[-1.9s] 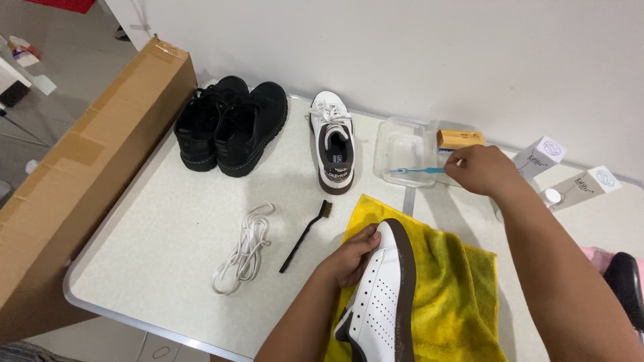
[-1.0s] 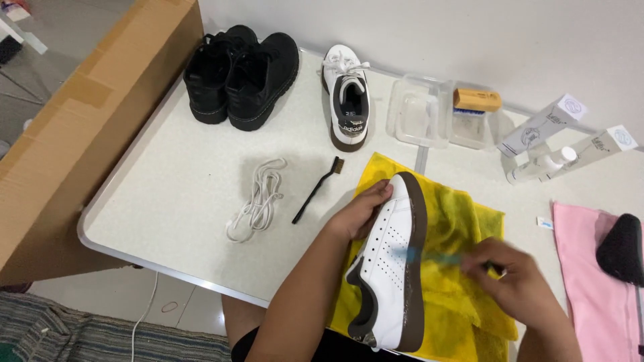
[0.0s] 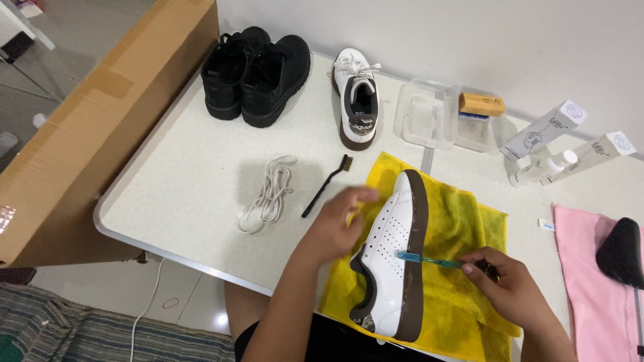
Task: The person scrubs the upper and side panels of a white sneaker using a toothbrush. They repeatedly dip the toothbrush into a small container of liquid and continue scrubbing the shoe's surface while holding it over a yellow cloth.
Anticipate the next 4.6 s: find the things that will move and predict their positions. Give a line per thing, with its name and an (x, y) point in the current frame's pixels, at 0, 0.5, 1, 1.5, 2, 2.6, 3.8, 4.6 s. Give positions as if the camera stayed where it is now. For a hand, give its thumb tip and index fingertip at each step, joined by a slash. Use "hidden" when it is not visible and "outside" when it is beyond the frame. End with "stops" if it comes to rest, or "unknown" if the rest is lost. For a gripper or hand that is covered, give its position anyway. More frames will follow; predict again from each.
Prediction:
unlaced white sneaker with brown sole: (394, 256) (401, 258) (426, 262) (428, 263) (404, 256) (438, 280) (430, 278) (454, 272)
blue toothbrush: (441, 262) (445, 269) (471, 284) (469, 288) (466, 289) (485, 282) (466, 298) (487, 295)
left hand: (361, 218)/(376, 198) (368, 243)/(383, 231) (402, 268)/(396, 229) (399, 274)/(413, 227) (378, 296)/(372, 280) (416, 246)/(405, 262) (413, 247)/(425, 255) (431, 254)/(437, 262)
right hand: (465, 267)/(461, 265) (467, 273)/(464, 276) (492, 291)/(487, 295) (486, 294)/(481, 299) (484, 295)/(478, 301) (516, 290)/(511, 289) (490, 303)/(488, 298) (509, 294)/(515, 294)

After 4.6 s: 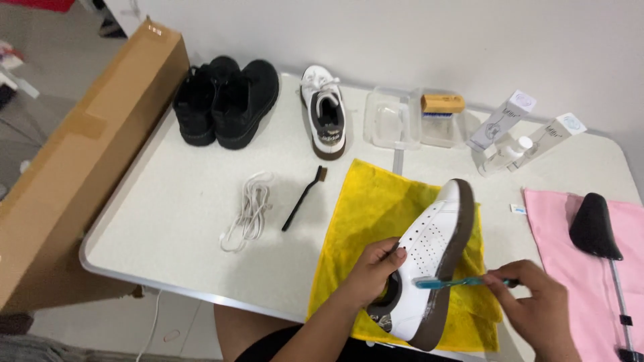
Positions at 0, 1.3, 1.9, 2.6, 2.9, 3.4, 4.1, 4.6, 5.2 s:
unlaced white sneaker with brown sole: (427, 263) hidden hidden (406, 259) (434, 267) (431, 246) (440, 245) (442, 246) (438, 237)
blue toothbrush: (465, 283) hidden hidden (492, 271) (491, 267) (464, 276) (435, 293) (495, 278) (486, 269)

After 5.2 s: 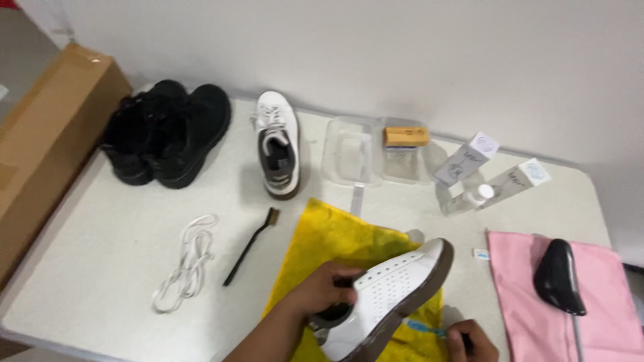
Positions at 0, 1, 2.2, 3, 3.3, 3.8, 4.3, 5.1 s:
blue toothbrush: (436, 331) (413, 310) (419, 331) (396, 337) (393, 339) (398, 345) (418, 338) (413, 320)
left hand: (357, 297)/(371, 274) (361, 293)/(378, 275) (360, 275)/(372, 271) (361, 275)/(375, 272) (362, 277)/(375, 273) (362, 276)/(375, 271) (361, 276)/(372, 271) (356, 274)/(355, 296)
right hand: (453, 330)/(449, 340) (426, 324)/(442, 326) (427, 336)/(442, 337) (412, 334)/(439, 346) (407, 336)/(436, 344) (416, 340)/(444, 347) (438, 347)/(455, 347) (425, 324)/(438, 321)

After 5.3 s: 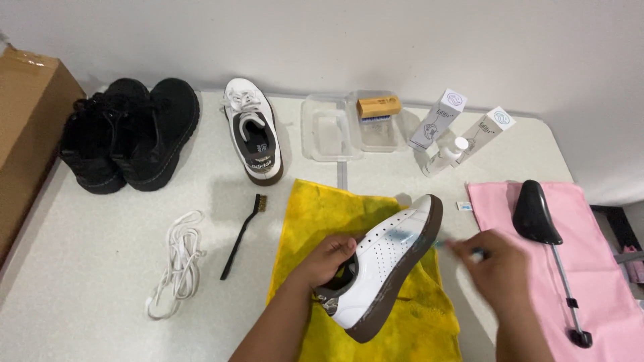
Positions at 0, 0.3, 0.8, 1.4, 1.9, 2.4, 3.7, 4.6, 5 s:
blue toothbrush: (437, 243) (413, 259) (417, 254) (420, 253) (433, 159) (355, 110) (348, 141) (376, 132) (417, 148)
left hand: (355, 241)/(361, 260) (358, 244)/(372, 244) (360, 255)/(377, 236) (360, 258)/(377, 234) (362, 257)/(376, 234) (363, 257)/(378, 237) (365, 255)/(378, 235) (367, 256)/(378, 236) (366, 255)/(373, 234)
right hand: (448, 246)/(459, 249) (424, 263)/(436, 265) (429, 257)/(442, 268) (433, 254)/(445, 262) (456, 188)/(452, 167) (371, 121)/(359, 102) (370, 135)/(356, 135) (395, 127)/(391, 127) (437, 156)/(434, 146)

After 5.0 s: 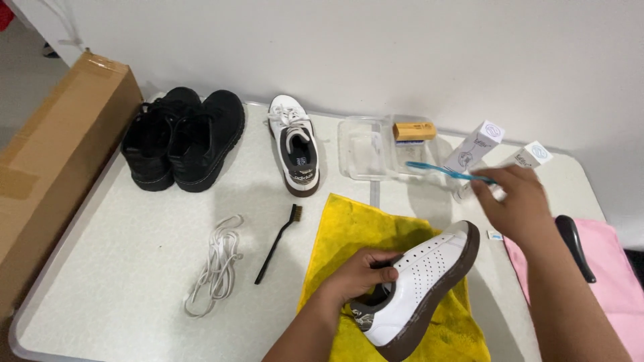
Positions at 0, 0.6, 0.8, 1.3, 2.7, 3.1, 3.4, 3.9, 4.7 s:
blue toothbrush: (455, 174) (451, 296) (480, 271) (504, 259) (480, 269) (492, 256) (474, 267) (483, 255) (472, 267)
left hand: (399, 273)/(403, 254) (394, 260)/(403, 253) (394, 262)/(404, 255) (398, 269)/(410, 257) (400, 273)/(413, 259) (400, 274)/(413, 259) (396, 281)/(410, 261) stops
right hand: (476, 183)/(472, 173) (462, 301)/(466, 294) (488, 281)/(499, 280) (517, 261)/(529, 275) (495, 270)/(517, 286) (496, 261)/(513, 279) (483, 272)/(500, 285) (493, 260)/(513, 268) (481, 272)/(499, 287)

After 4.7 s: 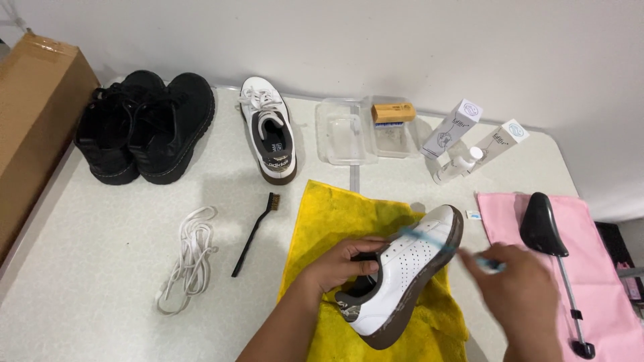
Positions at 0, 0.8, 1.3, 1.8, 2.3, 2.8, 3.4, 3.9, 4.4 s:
blue toothbrush: (450, 248) (458, 255) (452, 259) (437, 287) (452, 269) (463, 260) (455, 248) (468, 246) (451, 252)
right hand: (458, 253)/(476, 266) (461, 257)/(482, 269) (464, 268)/(475, 264) (444, 293)/(456, 292) (461, 277)/(476, 280) (475, 264)/(487, 261) (465, 254)/(473, 246) (484, 243)/(496, 236) (463, 252)/(469, 238)

